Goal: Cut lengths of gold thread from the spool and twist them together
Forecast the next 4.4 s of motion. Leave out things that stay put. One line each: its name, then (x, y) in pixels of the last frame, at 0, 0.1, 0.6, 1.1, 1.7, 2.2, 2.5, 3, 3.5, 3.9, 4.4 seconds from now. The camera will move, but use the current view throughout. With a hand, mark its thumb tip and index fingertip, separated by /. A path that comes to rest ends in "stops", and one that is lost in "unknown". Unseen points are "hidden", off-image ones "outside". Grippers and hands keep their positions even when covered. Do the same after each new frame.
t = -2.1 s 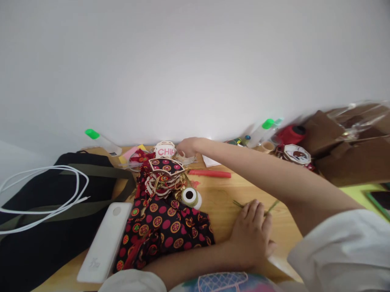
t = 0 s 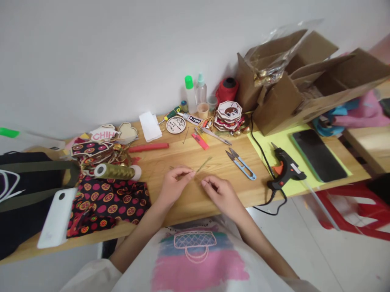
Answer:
left hand: (195, 174)/(194, 175) (196, 174)/(197, 175) (208, 159)/(203, 157) (207, 159)/(206, 162) (207, 160)/(205, 165) (205, 158)/(205, 163) (208, 161)/(208, 164) (211, 157)/(209, 160) (210, 157)/(208, 162) stops
right hand: (203, 182)/(204, 191) (209, 181)/(208, 189) (232, 177)/(229, 179) (231, 178)/(227, 180) (231, 178)/(227, 181) (235, 172)/(232, 172) (235, 173)/(233, 173) (235, 172)/(233, 173) (234, 172)/(231, 173) (238, 168)/(235, 168) (220, 166)/(217, 167)

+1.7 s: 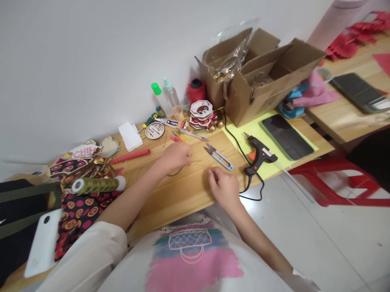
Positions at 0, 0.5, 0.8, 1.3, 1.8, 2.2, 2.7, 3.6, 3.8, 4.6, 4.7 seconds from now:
left hand: (185, 159)/(186, 164) (184, 157)/(185, 162) (187, 159)/(188, 162) (189, 155)/(189, 158) (188, 156)/(188, 160) (186, 156)/(188, 160) (186, 157)/(186, 160) (186, 188)/(189, 170) (187, 189)/(191, 168) (172, 200)/(178, 178) (170, 201)/(177, 179)
right hand: (211, 172)/(209, 175) (213, 165)/(212, 166) (214, 166)/(214, 167) (214, 166)/(214, 167) (213, 166)/(212, 167) (216, 162)/(215, 162) (199, 162)/(198, 164) (198, 171)/(194, 168) (190, 169)/(188, 157) unknown

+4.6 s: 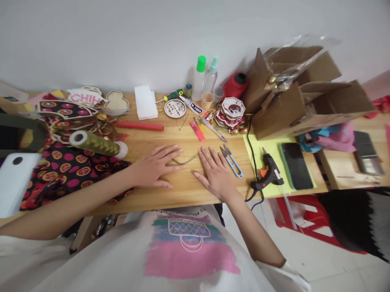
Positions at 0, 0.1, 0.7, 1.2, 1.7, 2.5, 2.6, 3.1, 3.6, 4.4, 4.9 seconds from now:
bundle of cut gold threads: (185, 162) (185, 162) (185, 162) (181, 161) (183, 162) (183, 163) (183, 163) (182, 164) (183, 163) (174, 162) (181, 162)
left hand: (173, 187)/(186, 167) (171, 187)/(184, 167) (161, 153)/(163, 156) (193, 177)/(193, 174) (188, 175)/(188, 174) (195, 178)/(194, 179) (194, 179)/(193, 180) (194, 179)/(194, 180) (193, 177)/(193, 180) (183, 171)/(185, 173) (177, 161)/(180, 163)

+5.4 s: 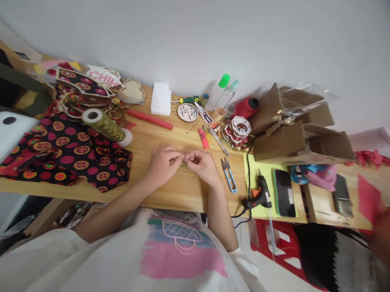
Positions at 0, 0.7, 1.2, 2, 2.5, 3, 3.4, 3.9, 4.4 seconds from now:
right hand: (185, 162)/(185, 163) (195, 155)/(193, 156) (195, 157)/(193, 157) (195, 155)/(194, 156) (196, 155)/(195, 152) (197, 151)/(196, 153) (197, 153)/(197, 156) (197, 158)/(195, 159) (192, 160)/(191, 161)

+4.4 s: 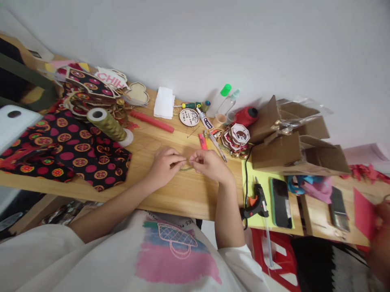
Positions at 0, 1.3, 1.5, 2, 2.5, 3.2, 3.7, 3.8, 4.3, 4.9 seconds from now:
left hand: (184, 161)/(186, 162) (184, 161)/(184, 165) (184, 161)/(184, 164) (184, 161)/(184, 165) (185, 161)/(184, 165) (183, 158)/(186, 160) (159, 135)/(161, 135) (164, 137)/(165, 135) (189, 162)/(191, 152) (189, 166)/(190, 161)
right hand: (191, 164)/(190, 165) (186, 163)/(186, 158) (186, 163)/(186, 159) (186, 162)/(186, 160) (186, 161)/(187, 161) (186, 161)/(187, 162) (191, 158)/(191, 159) stops

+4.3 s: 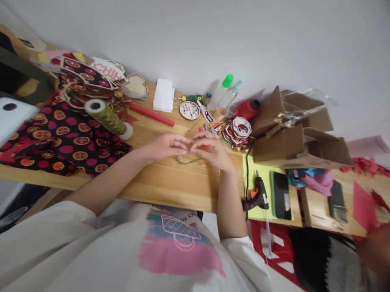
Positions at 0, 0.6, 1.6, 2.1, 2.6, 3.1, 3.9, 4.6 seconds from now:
bundle of cut gold threads: (184, 163) (184, 163) (187, 155) (181, 158) (181, 151) stops
left hand: (190, 155)/(191, 145) (190, 160)/(191, 155) (186, 153)/(188, 150) (183, 157)/(189, 151) (179, 161)/(188, 147) (179, 160)/(188, 147) stops
right hand: (191, 151)/(191, 151) (191, 151)/(191, 152) (194, 161)/(192, 164) (184, 163)/(181, 165) (183, 153)/(183, 155) (185, 153)/(185, 156) (190, 153)/(188, 152) (186, 156)/(185, 159)

